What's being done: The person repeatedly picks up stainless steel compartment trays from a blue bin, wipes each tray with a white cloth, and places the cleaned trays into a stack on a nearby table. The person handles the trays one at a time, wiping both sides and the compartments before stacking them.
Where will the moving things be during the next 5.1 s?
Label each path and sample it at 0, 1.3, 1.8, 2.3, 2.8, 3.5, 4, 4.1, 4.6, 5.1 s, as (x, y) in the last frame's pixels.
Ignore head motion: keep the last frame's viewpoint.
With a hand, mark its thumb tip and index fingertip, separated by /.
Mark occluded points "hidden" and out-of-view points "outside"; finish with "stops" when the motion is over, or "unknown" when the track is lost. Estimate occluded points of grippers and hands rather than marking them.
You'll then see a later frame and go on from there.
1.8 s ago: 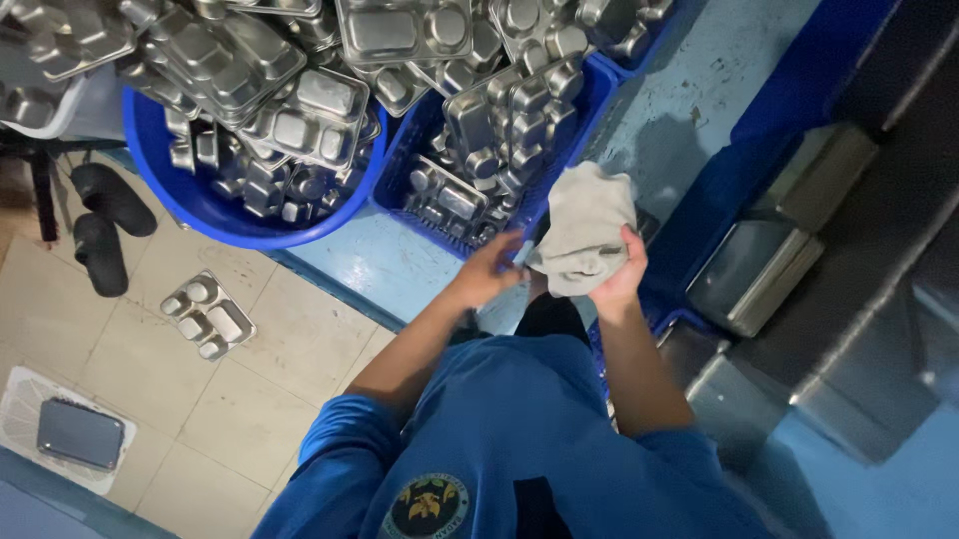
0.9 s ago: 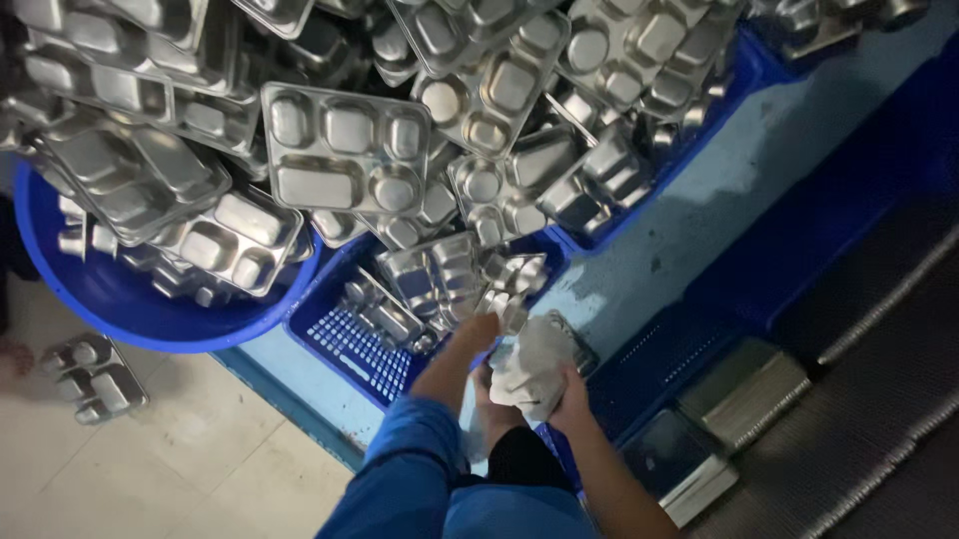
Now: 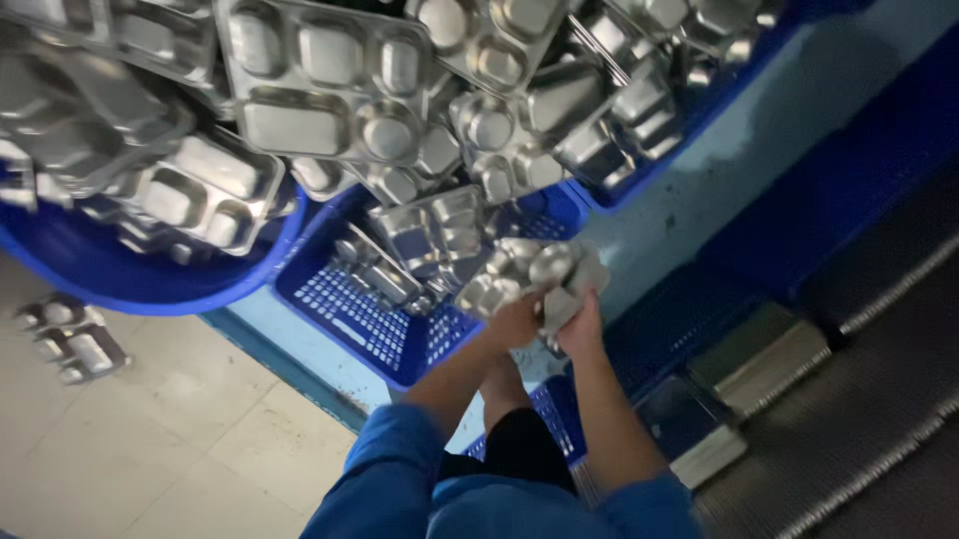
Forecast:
white cloth: (569, 292) outside outside outside outside outside outside outside outside outside
steel compartment tray: (517, 277) outside outside outside outside outside outside outside outside outside
left hand: (541, 320)/(541, 280) outside outside outside outside outside outside outside outside outside
right hand: (585, 286)/(563, 278) outside outside outside outside outside outside outside outside outside

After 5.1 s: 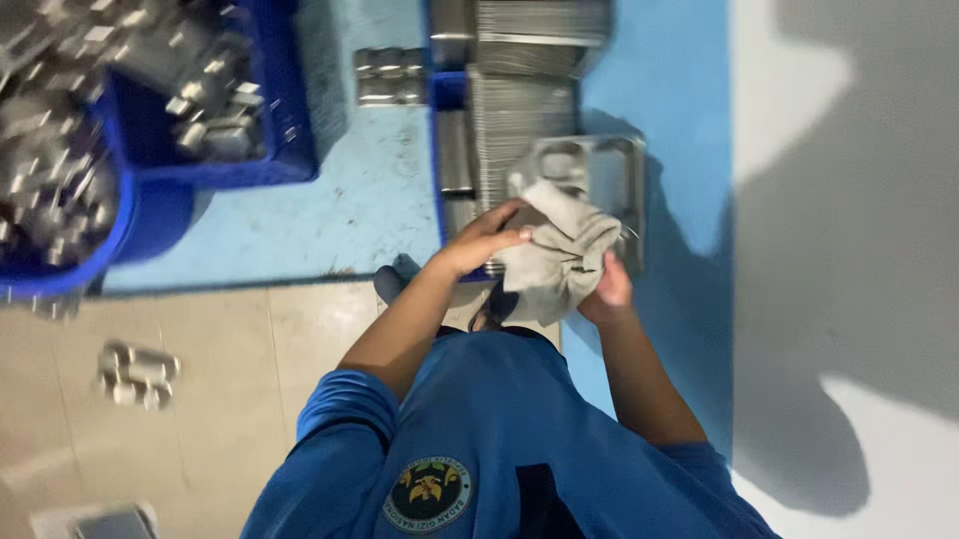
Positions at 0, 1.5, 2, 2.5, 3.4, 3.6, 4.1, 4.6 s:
white cloth: (557, 252) (184, 408) (102, 346) outside outside outside outside outside
left hand: (525, 235)/(523, 200) (166, 398)/(170, 390) (102, 347)/(92, 336) outside outside outside (24, 211)/(43, 201) outside
right hand: (608, 253)/(574, 228) (204, 410)/(183, 386) (58, 332)/(38, 321) outside outside outside outside (18, 199)/(27, 193)

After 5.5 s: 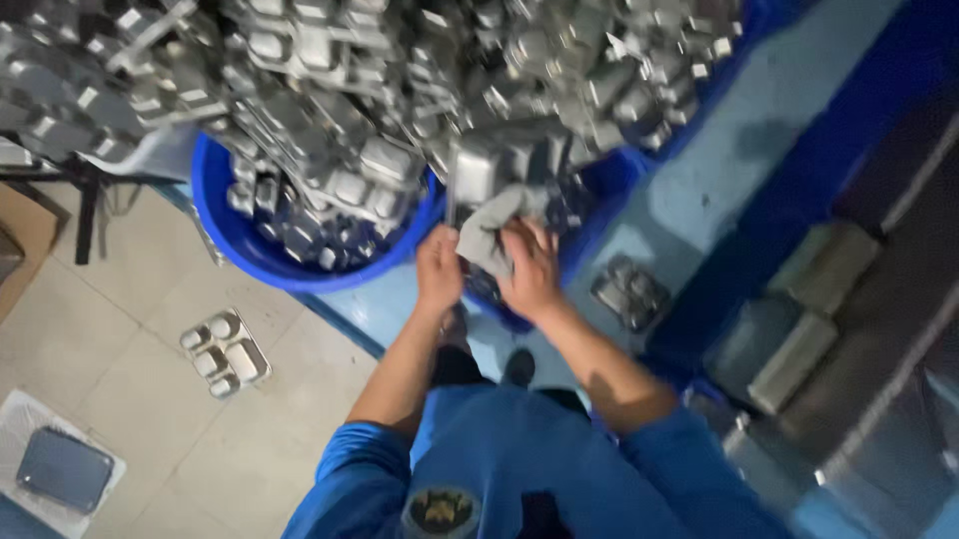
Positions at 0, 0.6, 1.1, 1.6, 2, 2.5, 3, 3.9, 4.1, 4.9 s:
white cloth: (494, 228) (603, 296) (628, 187) (578, 246) (709, 149) (719, 234) (619, 286) (566, 313) (511, 330) (909, 423)
steel compartment tray: (509, 172) (476, 184) (533, 272) (503, 237) (543, 257) (532, 185) (532, 237) (570, 275) (583, 272) (739, 246)
left hand: (453, 237)/(464, 252) (418, 272)/(439, 268) (490, 332)/(509, 323) (449, 320)/(473, 314) (451, 331)/(475, 318) (435, 286)/(456, 270) (444, 296)/(457, 242) (510, 354)/(484, 257) (508, 342)/(481, 253) (638, 292)/(656, 261)
right hand: (503, 252)/(513, 220) (625, 282)/(620, 264) (581, 257)/(612, 202) (547, 319)/(579, 251) (715, 147)/(716, 140) (709, 234)/(681, 215) (595, 338)/(592, 324) (545, 361)/(552, 311) (537, 371)/(527, 336) (940, 451)/(917, 404)

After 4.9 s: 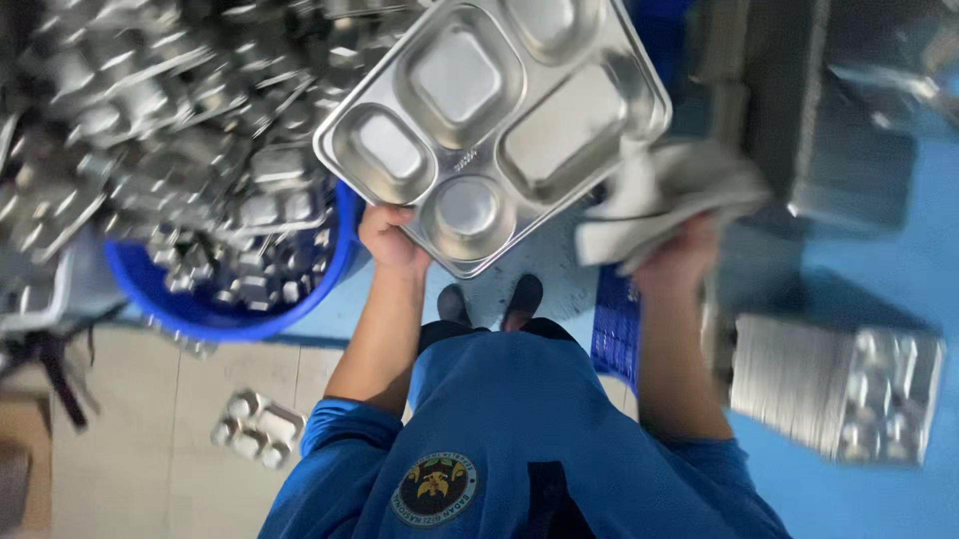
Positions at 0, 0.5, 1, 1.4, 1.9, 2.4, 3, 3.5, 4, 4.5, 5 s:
white cloth: (667, 195) (755, 326) (822, 389) (917, 301) (919, 300) (862, 387) (886, 261) (831, 244) (816, 255) (869, 308) (901, 336)
steel compartment tray: (491, 120) (692, 205) (707, 225) (753, 261) (763, 259) (751, 241) (741, 274) (718, 245) (710, 256) (755, 321) (795, 335)
left hand: (407, 215)/(408, 178) (615, 212)/(636, 166) (658, 220)/(679, 188) (710, 257)/(768, 203) (728, 242)/(788, 173) (715, 239)/(763, 185) (708, 260)/(758, 212) (682, 250)/(724, 211) (684, 248)/(721, 205) (739, 331)/(756, 269) (742, 370)/(780, 344)
right hand: (692, 204)/(669, 173) (728, 316)/(732, 306) (836, 366)/(885, 362) (841, 284)/(861, 263) (832, 277)/(856, 260) (863, 336)/(887, 309) (850, 282)/(883, 254) (826, 259)/(840, 232) (789, 274)/(821, 248) (843, 303)/(849, 295) (799, 297)/(876, 293)

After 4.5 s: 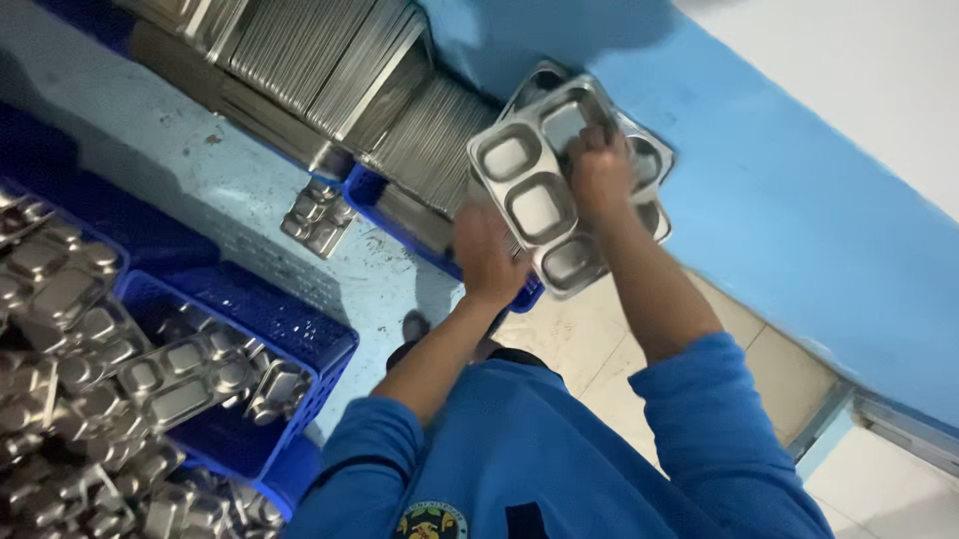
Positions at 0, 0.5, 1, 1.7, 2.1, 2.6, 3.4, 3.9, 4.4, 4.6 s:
white cloth: (587, 138) (618, 145) (634, 145) (639, 144) (662, 160) (368, 279) outside outside outside (33, 529)
steel compartment tray: (557, 187) (586, 172) (594, 169) (601, 177) (604, 186) (604, 186) (604, 186) hidden hidden hidden
left hand: (536, 250)/(495, 202) (571, 263)/(571, 219) (581, 256)/(582, 227) (589, 269)/(589, 223) (552, 259)/(552, 212) (391, 301)/(359, 274) outside outside outside outside
right hand: (571, 151)/(568, 141) (541, 187)/(576, 130) (554, 198)/(583, 174) (551, 190)/(579, 139) (574, 173)/(593, 169) (388, 284)/(387, 276) (107, 501)/(92, 491) (35, 536)/outside outside outside/(1, 475)

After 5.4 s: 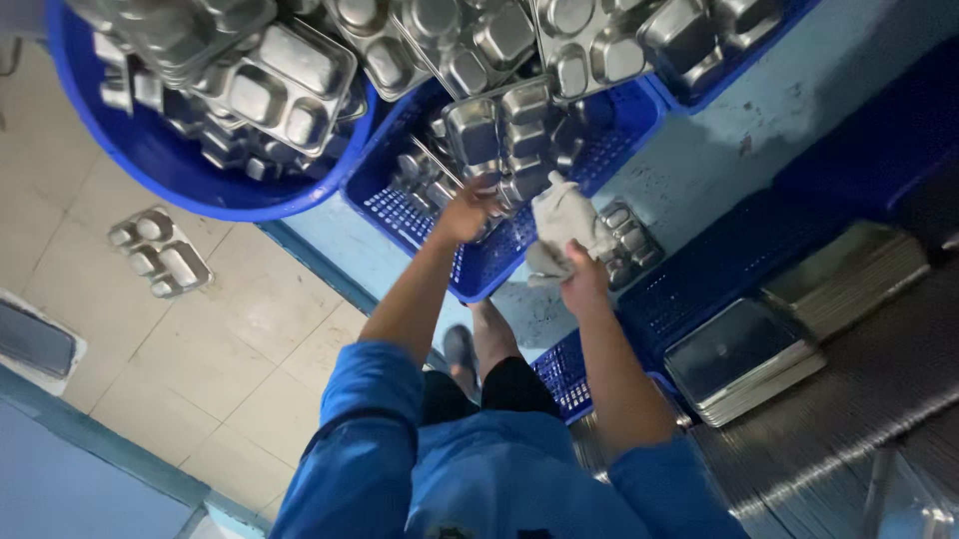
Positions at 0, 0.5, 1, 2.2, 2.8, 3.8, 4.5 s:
white cloth: (565, 228) (528, 294) (559, 272) (632, 441) (428, 508) (486, 525) outside
steel compartment tray: (502, 138) (515, 154) (478, 232) (474, 356) (482, 443) (472, 500) (650, 465)
left hand: (506, 203)/(492, 170) (475, 172)/(481, 167) (367, 260)/(394, 253) (279, 441)/(336, 406) (394, 424)/(420, 376) (364, 508)/(407, 409) (478, 467)/(526, 407)
right hand: (572, 244)/(563, 237) (535, 284)/(530, 275) (543, 300)/(556, 277) (614, 456)/(601, 402) outside/(445, 523) outside/(459, 535) outside

